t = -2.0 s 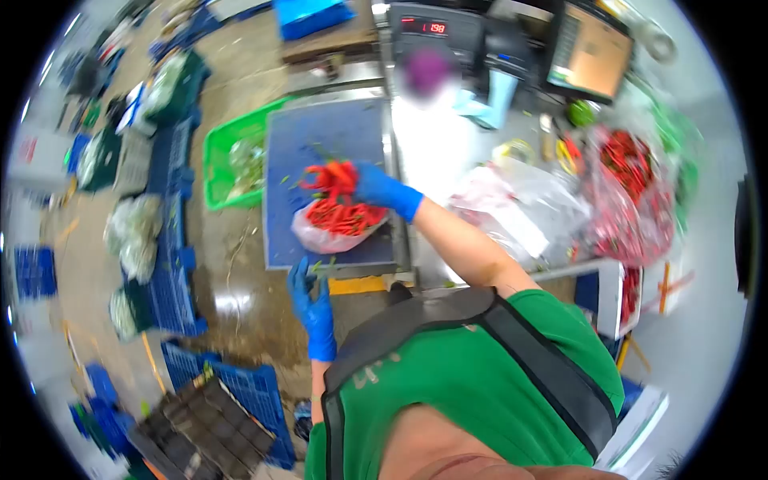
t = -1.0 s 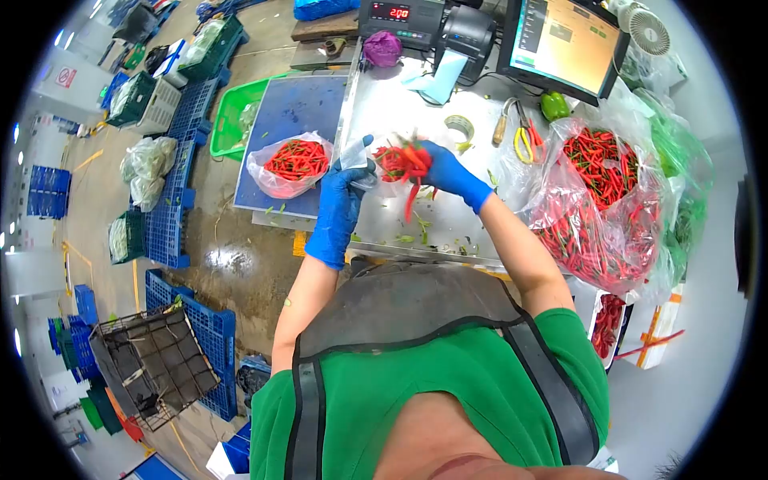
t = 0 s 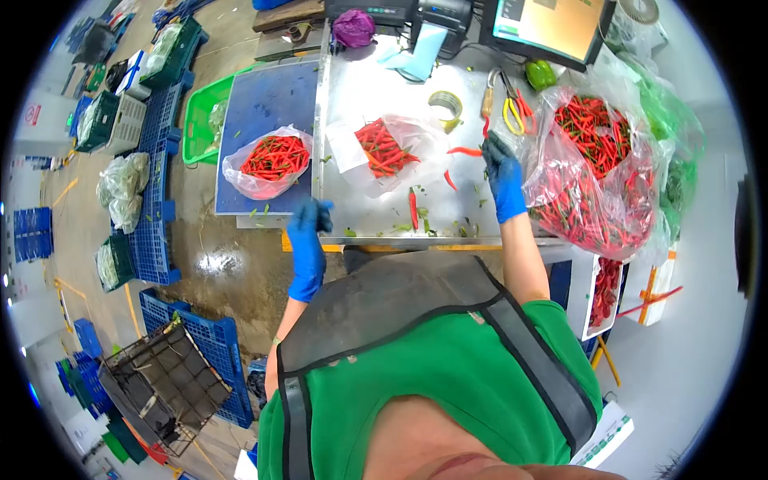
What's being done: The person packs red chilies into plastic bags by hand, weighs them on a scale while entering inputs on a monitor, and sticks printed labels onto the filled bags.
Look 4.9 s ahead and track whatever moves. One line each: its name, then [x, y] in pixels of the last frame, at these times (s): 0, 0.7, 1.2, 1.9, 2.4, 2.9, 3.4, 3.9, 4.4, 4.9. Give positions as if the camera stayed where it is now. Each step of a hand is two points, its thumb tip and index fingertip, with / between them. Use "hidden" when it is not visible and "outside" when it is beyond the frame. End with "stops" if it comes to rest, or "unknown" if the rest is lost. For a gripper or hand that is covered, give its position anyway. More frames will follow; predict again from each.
plastic chili bag with white label: [386, 151] [386, 151] [386, 151] [386, 151] [386, 151] [400, 149] [380, 131] [374, 118] stops
few loose red chilies: [466, 152] [325, 121] hidden hidden hidden hidden hidden hidden hidden hidden
single red chili: [413, 209] [308, 222] hidden hidden hidden hidden hidden hidden hidden hidden
left hand: [334, 209]/[341, 205] [316, 209]/[325, 220] [270, 218]/[276, 214] [276, 241]/[284, 236] [261, 254]/[269, 251] [321, 201]/[329, 202] [361, 128]/[357, 129] [323, 129]/[322, 114] [258, 251]/[265, 244] [243, 189]/[244, 183]
right hand: [488, 144]/[487, 132] [364, 111]/[358, 91] [271, 189]/[260, 174] [456, 178]/[464, 173] [261, 167]/[256, 163] [381, 142]/[392, 132] [379, 133]/[381, 132] [405, 93]/[410, 90] [291, 163]/[299, 162] [255, 185]/[259, 180]

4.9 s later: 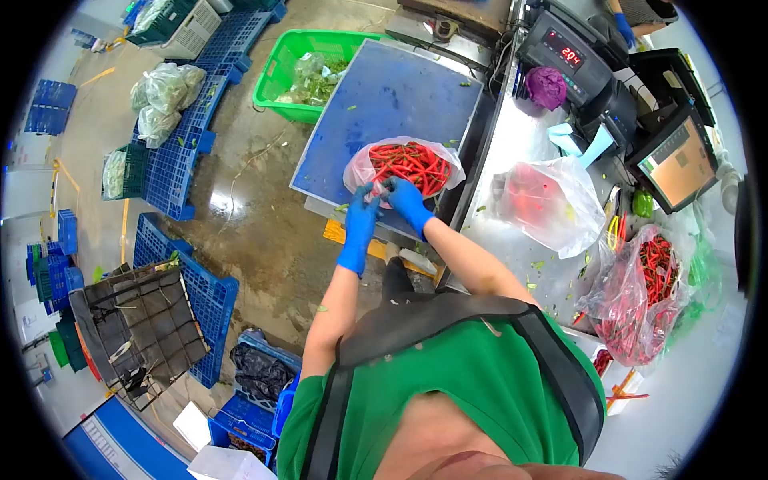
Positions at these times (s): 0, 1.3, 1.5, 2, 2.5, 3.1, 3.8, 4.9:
left hand: [380, 198]/[377, 188] [388, 203]/[385, 188] [387, 243]/[382, 228] [435, 266]/[410, 246] [465, 281]/[433, 258] [466, 278]/[433, 257] [468, 280]/[438, 260] [471, 282]/[442, 260]
right hand: [381, 191]/[385, 186] [406, 181]/[402, 177] [453, 232]/[443, 221] [659, 216]/[664, 208] [667, 197]/[670, 190] [663, 181]/[663, 174] [675, 174]/[676, 169] [676, 177]/[677, 174]

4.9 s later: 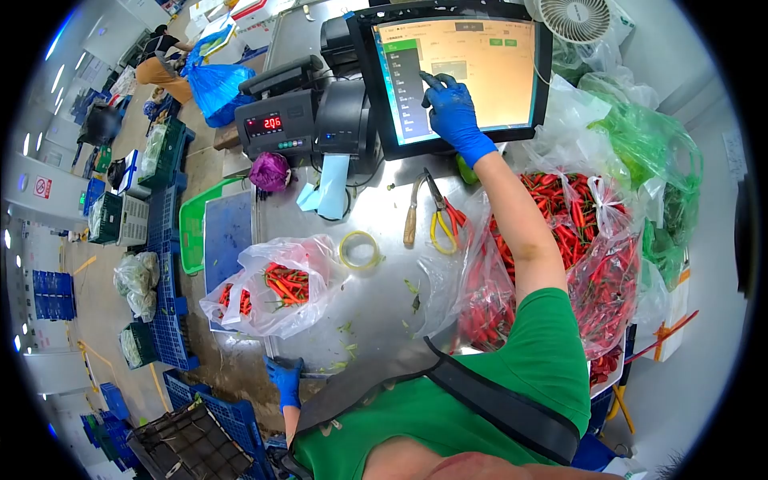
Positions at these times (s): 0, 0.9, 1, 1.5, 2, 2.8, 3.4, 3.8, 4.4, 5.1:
right hand: [436, 107]/[430, 104] [433, 130]/[427, 128] [435, 134]/[430, 132] [441, 123]/[436, 119] [428, 95]/[422, 91] [429, 97]/[423, 96] [512, 111]/[508, 106] [512, 97]/[508, 94] [468, 99]/[461, 96] [482, 147]/[478, 136]

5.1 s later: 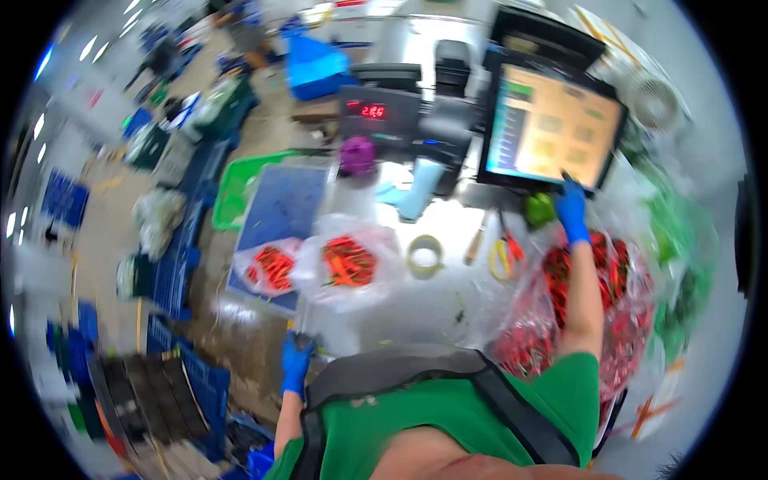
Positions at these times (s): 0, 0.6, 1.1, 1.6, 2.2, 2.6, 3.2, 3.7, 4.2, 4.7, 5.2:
full plastic bag of red chilies: [269, 268] [263, 270] [239, 269] [231, 272] [258, 268] [234, 255] [269, 267] [262, 263] stops
plastic chili bag with white label: [348, 262] [348, 262] [348, 262] [348, 262] [348, 262] [348, 262] [348, 262] [356, 261] [368, 272] stops
left hand: [312, 344]/[291, 331] [256, 286]/[244, 283] [207, 278]/[212, 269] [227, 272]/[235, 266] [231, 256]/[234, 253] [227, 260]/[233, 259] [248, 251]/[250, 250] [374, 179]/[381, 181] [420, 176]/[426, 170] [421, 178]/[425, 169] [424, 169]/[428, 166]
right hand: [558, 194]/[557, 184] [278, 264]/[281, 245] [242, 251]/[246, 251] [209, 281]/[215, 274] [280, 245]/[275, 253] [221, 255]/[223, 253] [250, 298]/[254, 288] [353, 292]/[364, 272] [438, 165]/[441, 162] [442, 181]/[450, 180] [446, 167]/[451, 165]

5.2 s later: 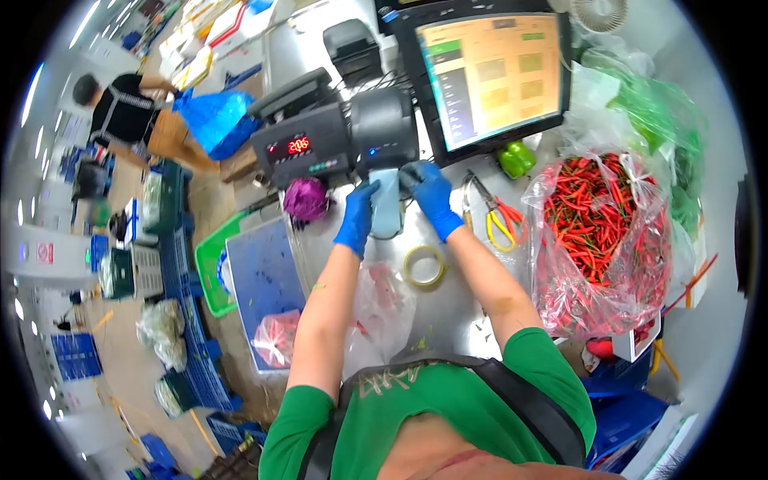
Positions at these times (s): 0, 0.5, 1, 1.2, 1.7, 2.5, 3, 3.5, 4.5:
full plastic bag of red chilies: [277, 338] [277, 338] [277, 338] [277, 338] [277, 338] [272, 323] [252, 276] stops
plastic chili bag with white label: [379, 312] [379, 312] [379, 312] [379, 312] [379, 312] [379, 312] [379, 312] [361, 308] [424, 329]
handful of red chilies: hidden hidden hidden hidden hidden hidden hidden [598, 221] [528, 316]
printed white label: hidden hidden hidden hidden hidden [242, 318] [224, 310] hidden hidden
left hand: [379, 185]/[381, 179] [379, 192]/[378, 178] [378, 191]/[376, 177] [381, 192]/[379, 179] [273, 304]/[276, 302] [236, 324]/[239, 324] [263, 340]/[254, 329] [322, 356]/[310, 336] [347, 403]/[389, 353]
right hand: [403, 175]/[406, 170] [378, 177]/[377, 173] [376, 180]/[378, 177] [373, 173]/[375, 169] [264, 246]/[259, 237] [251, 374]/[247, 357] [590, 254]/[597, 233] [585, 250]/[587, 221] [521, 320]/[500, 302]

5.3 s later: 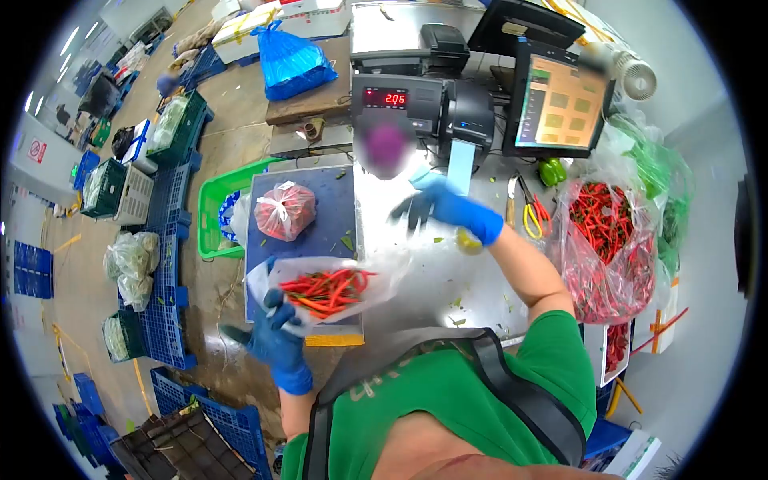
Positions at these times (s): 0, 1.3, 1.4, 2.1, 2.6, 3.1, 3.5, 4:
plastic chili bag with white label: [326, 288] [307, 275] stops
small bunch of red chilies: hidden hidden hidden hidden hidden [306, 267] [324, 247] hidden
left hand: [224, 330]/[268, 274] [270, 302]/[260, 304] [270, 306]/[256, 305] [285, 297]/[268, 301] [272, 309]/[263, 293] [269, 300]/[266, 291] [259, 322]/[253, 315] [290, 333]/[286, 324]
right hand: [415, 222]/[394, 213] [500, 248]/[500, 239] [502, 244]/[504, 238] [604, 218]/[605, 209] [298, 292]/[293, 281] [305, 274]/[301, 267] [321, 261]/[311, 237] [606, 255]/[612, 246]

